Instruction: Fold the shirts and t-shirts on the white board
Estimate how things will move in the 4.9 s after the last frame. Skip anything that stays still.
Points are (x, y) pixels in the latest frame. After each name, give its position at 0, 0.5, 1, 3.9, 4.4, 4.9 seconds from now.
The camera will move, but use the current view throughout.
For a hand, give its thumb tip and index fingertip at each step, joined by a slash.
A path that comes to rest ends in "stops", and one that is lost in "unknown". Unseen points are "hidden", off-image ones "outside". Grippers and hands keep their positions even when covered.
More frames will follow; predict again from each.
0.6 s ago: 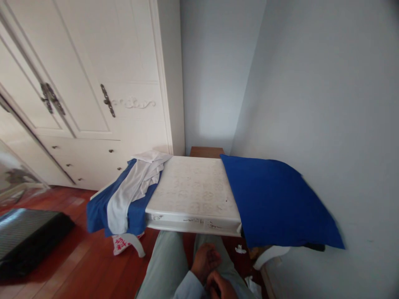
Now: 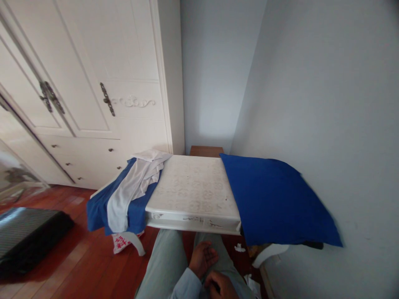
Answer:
white t-shirt with CHINA print: (135, 184) (135, 184) (135, 184) (161, 181) (196, 230) (196, 248)
left hand: (208, 243)/(208, 243) (206, 243)/(207, 243) (206, 243)/(207, 242) (183, 191)/(187, 193) (176, 233)/(176, 223) (159, 234)/(159, 233)

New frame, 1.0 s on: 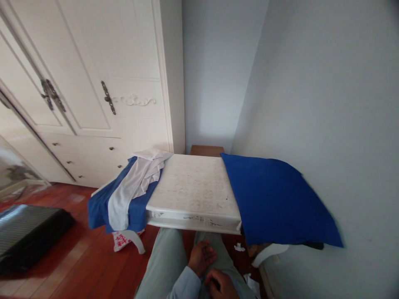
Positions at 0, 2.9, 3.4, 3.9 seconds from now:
white t-shirt with CHINA print: (135, 182) (162, 180) (196, 229) (196, 246)
left hand: (206, 242)/(207, 241) (184, 190)/(188, 192) (177, 231)/(177, 222) (159, 232)/(160, 231)

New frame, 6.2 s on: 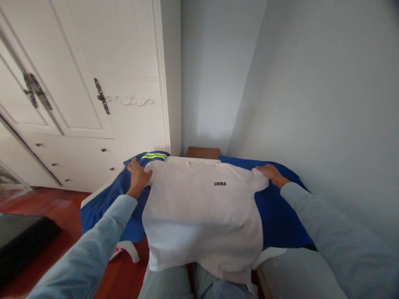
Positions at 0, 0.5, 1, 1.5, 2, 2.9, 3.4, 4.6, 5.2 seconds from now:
white t-shirt with CHINA print: hidden (201, 215) (201, 211) (196, 206) (200, 213) (195, 207) (190, 204) (195, 208) (206, 217)

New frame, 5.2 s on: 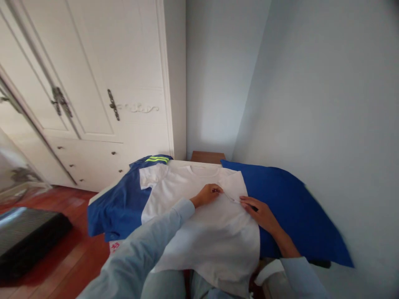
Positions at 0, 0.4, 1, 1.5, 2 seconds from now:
left hand: (213, 193)/(221, 194) (151, 172)/(151, 169) (158, 156)/(158, 159) (163, 188)/(164, 182) (160, 192)/(162, 190)
right hand: (242, 204)/(238, 203) (241, 205)/(237, 202) (242, 206)/(238, 202) (242, 207)/(238, 203) (221, 194)/(220, 194)

